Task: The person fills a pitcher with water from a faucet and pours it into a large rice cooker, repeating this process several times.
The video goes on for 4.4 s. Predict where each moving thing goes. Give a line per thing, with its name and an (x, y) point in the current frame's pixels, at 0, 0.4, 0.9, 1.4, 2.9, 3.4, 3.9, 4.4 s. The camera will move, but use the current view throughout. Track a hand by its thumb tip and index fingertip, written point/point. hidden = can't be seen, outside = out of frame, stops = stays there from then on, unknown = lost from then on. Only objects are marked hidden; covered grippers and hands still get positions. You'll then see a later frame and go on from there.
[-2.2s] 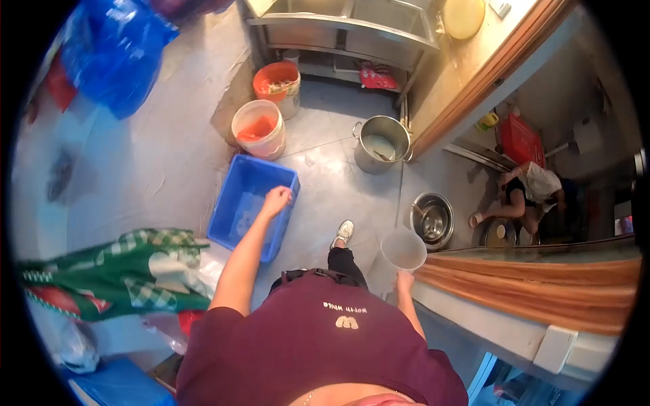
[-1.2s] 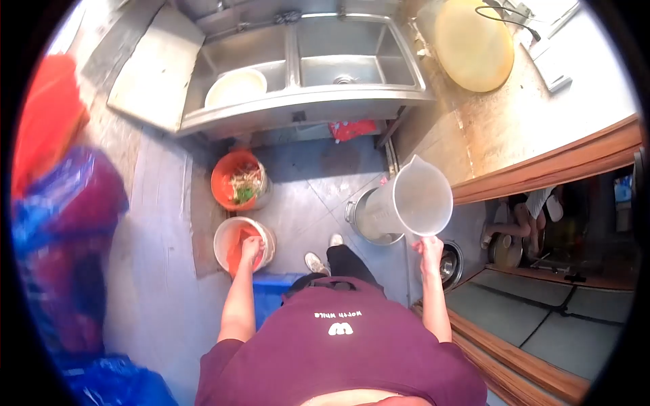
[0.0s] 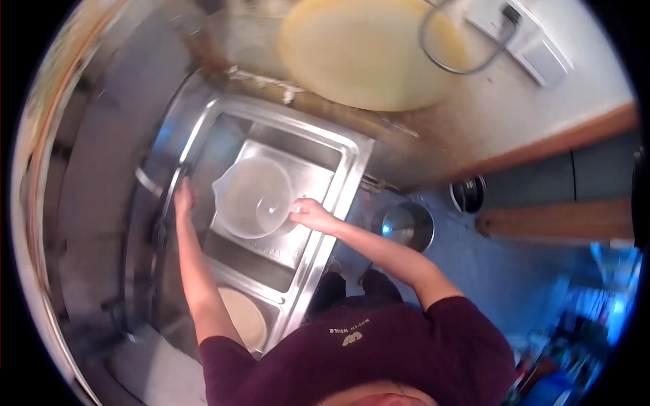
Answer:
translucent plastic pitcher: (254, 197) (266, 169) (264, 164) (264, 164) (264, 164) (237, 209) (236, 220) (236, 220)
left hand: (185, 178)/(193, 189) (185, 168)/(195, 172) (204, 183)/(210, 178) (215, 196)/(219, 193) (217, 195)/(223, 193) (203, 207)/(211, 207) (183, 169)/(194, 173) (188, 173)/(195, 167)
right hand: (294, 216)/(290, 214) (282, 190)/(280, 188) (274, 190)/(277, 180) (192, 226)/(195, 214) (285, 174)/(301, 165) (259, 211)/(260, 199) (277, 218)/(281, 202) (375, 222)/(377, 210)

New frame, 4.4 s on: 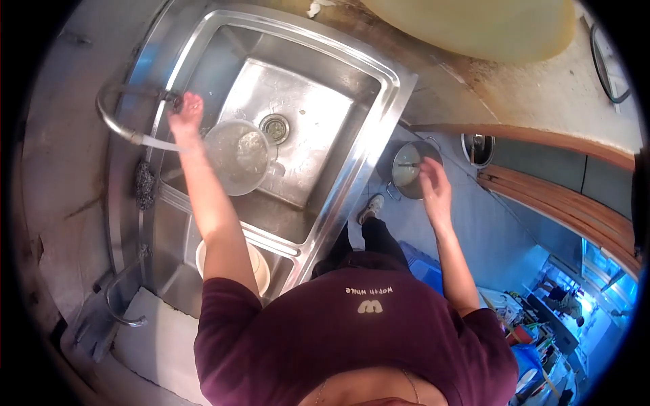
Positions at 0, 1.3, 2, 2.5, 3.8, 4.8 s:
translucent plastic pitcher: (239, 156) (242, 156) (253, 163) (247, 158) (246, 155) (241, 151)
left hand: (175, 103)/(185, 95) (218, 177)/(209, 177) (254, 182)/(248, 183) (248, 179)/(243, 180) (245, 180)/(242, 180) (235, 177)/(232, 173)
right hand: (424, 176)/(427, 161) (437, 247)/(436, 244) (416, 282)/(414, 282) (423, 266)/(419, 267) (416, 272)/(413, 271) (418, 270)/(415, 271)

